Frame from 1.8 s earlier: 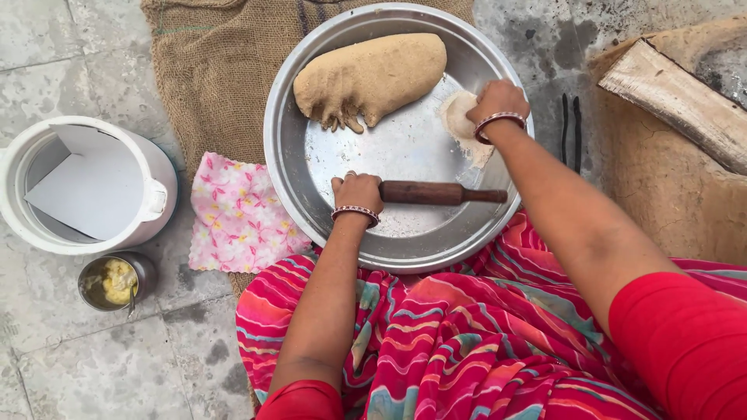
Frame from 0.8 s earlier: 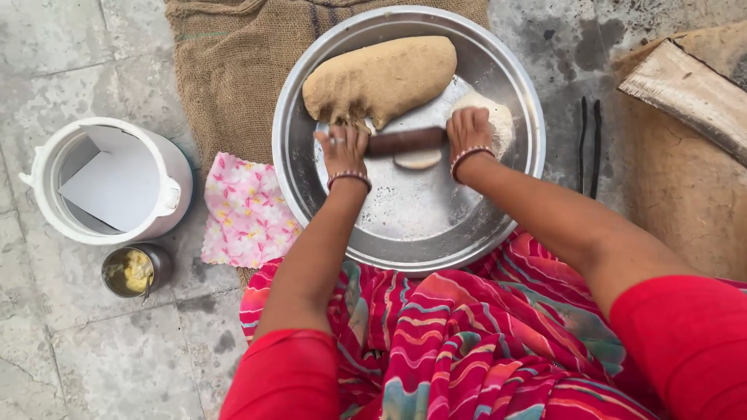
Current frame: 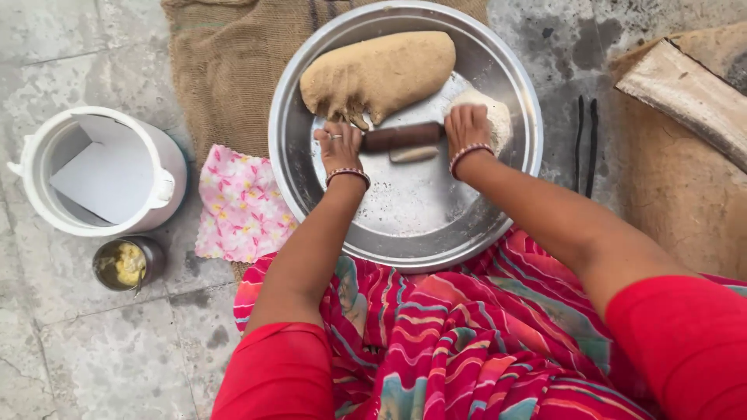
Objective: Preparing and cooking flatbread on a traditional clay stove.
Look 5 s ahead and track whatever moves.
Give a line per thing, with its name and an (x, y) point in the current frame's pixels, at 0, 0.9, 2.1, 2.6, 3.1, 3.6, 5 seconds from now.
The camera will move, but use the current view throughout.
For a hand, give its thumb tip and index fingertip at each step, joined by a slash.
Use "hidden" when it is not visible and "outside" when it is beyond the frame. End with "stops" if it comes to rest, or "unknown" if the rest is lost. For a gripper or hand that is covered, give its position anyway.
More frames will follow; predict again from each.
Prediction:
dark wooden rolling pin: (402, 136) (418, 198) (395, 180) (393, 149) (401, 190) (396, 174) (406, 182)
small flat dough round: (413, 146) (413, 156) (404, 171) stops
left hand: (347, 155)/(352, 130) (368, 197)/(372, 198) (346, 188)/(348, 169) (340, 174)/(348, 151) (360, 205)/(359, 189) (346, 187)/(349, 168) (362, 203)/(360, 183)
right hand: (464, 143)/(462, 124) (417, 142)/(427, 115) (448, 188)/(448, 168) (450, 161)/(445, 135) (463, 187)/(451, 158) (444, 176)/(437, 153) (457, 176)/(452, 154)

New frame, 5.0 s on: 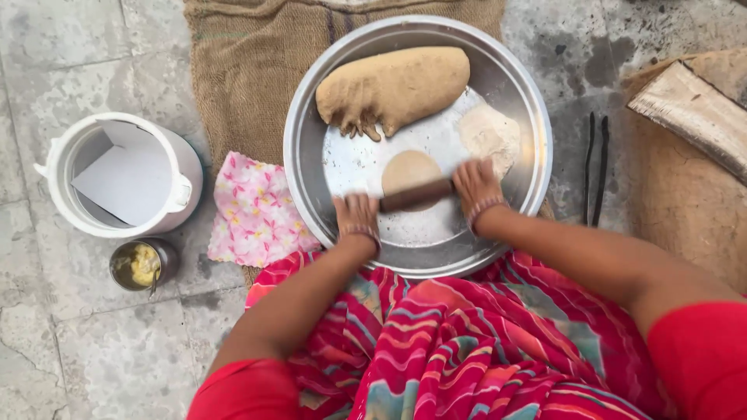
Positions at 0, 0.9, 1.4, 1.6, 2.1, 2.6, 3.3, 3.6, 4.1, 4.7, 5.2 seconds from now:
dark wooden rolling pin: (417, 195) (409, 158) (434, 215) (439, 216) (441, 221) (424, 208) (425, 205) (417, 164) (425, 160) (423, 188) (410, 156)
small flat dough round: (412, 178) (412, 178) (421, 173) (418, 174) (476, 141) (426, 180) stops
left hand: (373, 214)/(372, 194) (357, 175)/(356, 155) (383, 222)/(387, 216) (386, 223)/(392, 219) (386, 227)/(395, 221) (381, 215)/(381, 214) (367, 217)/(371, 193) (363, 180)/(367, 160) (374, 172)/(377, 160) (371, 201)/(370, 183) (358, 165)/(360, 148)
right hand: (468, 190)/(463, 168) (474, 157)/(465, 134) (449, 154)/(447, 136) (428, 162)/(437, 152) (488, 136)/(493, 119) (440, 211)/(439, 190) (473, 195)/(472, 180) (474, 164)/(472, 145) (478, 163)/(479, 140) (476, 190)/(477, 172) (469, 164)/(467, 140)

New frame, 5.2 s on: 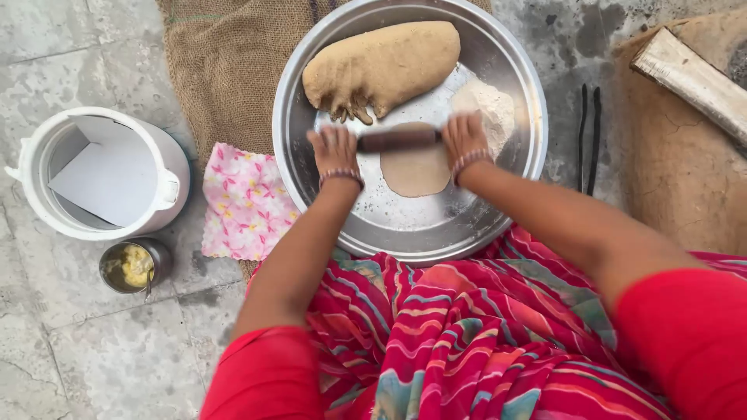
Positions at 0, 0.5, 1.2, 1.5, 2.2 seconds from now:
dark wooden rolling pin: (399, 140) (407, 179) (419, 201) (418, 197) (413, 181)
small flat dough round: (414, 160) (414, 160) (409, 157) (416, 134) (411, 165)
left hand: (346, 152)/(348, 133) (359, 172)/(358, 159) (369, 203)/(377, 202) (371, 205)/(377, 202) (364, 205)/(363, 185)
right hand: (459, 146)/(456, 122) (459, 183)/(458, 166) (427, 146)/(422, 140) (427, 134)/(415, 125) (466, 175)/(462, 150)

